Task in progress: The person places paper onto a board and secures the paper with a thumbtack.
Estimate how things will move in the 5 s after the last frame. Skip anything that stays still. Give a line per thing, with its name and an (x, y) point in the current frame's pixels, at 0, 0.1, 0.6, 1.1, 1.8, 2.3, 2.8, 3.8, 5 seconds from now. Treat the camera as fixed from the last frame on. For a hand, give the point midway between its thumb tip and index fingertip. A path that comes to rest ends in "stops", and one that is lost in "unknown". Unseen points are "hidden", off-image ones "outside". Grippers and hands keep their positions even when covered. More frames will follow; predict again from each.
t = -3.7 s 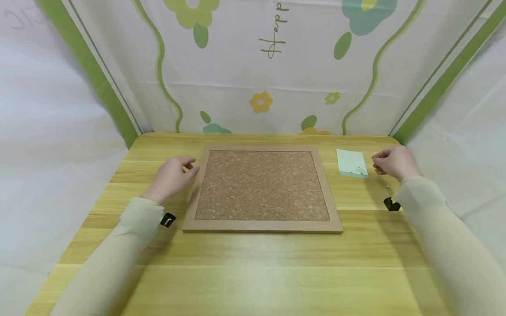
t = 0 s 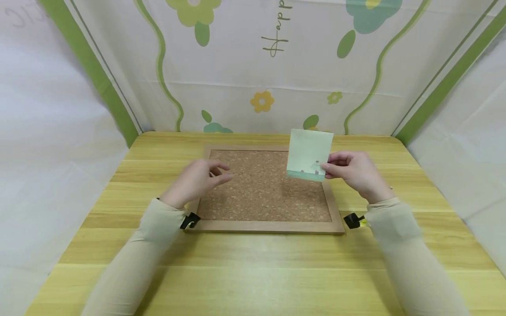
pale green note paper: (309, 155) (303, 157) (280, 168) (270, 176) (270, 181) (268, 185) stops
left hand: (231, 174) (237, 174) (256, 181) (253, 191) (253, 194) (252, 197) (253, 199) (253, 200) (254, 188)
right hand: (323, 165) (317, 167) (296, 178) (286, 184) (283, 192) stops

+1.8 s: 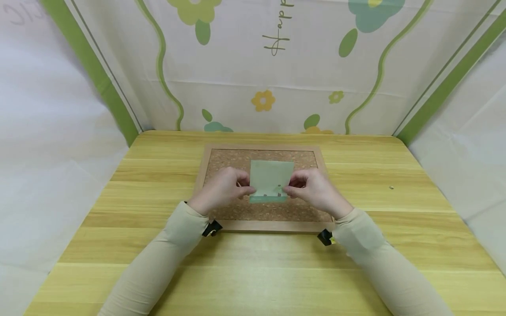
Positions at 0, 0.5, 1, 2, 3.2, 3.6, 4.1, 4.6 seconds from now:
pale green note paper: (270, 181) (269, 184) (268, 186) (268, 186) (267, 187) stops

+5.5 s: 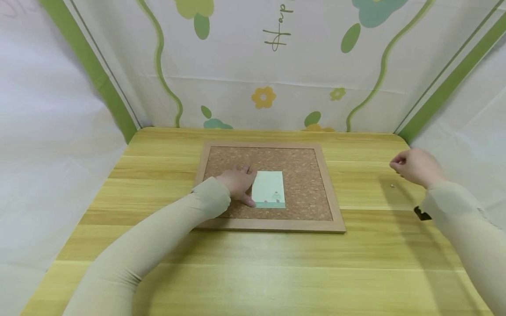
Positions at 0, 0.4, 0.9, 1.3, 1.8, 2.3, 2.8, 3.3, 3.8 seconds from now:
small metal thumbtack: (392, 185) (392, 185) (392, 185) (391, 185) (387, 177) (367, 168) (333, 169) (298, 180) (273, 186)
right hand: (393, 165) (404, 181) (397, 186) (396, 186) (392, 178) (373, 170) (335, 171) (299, 182) (276, 189)

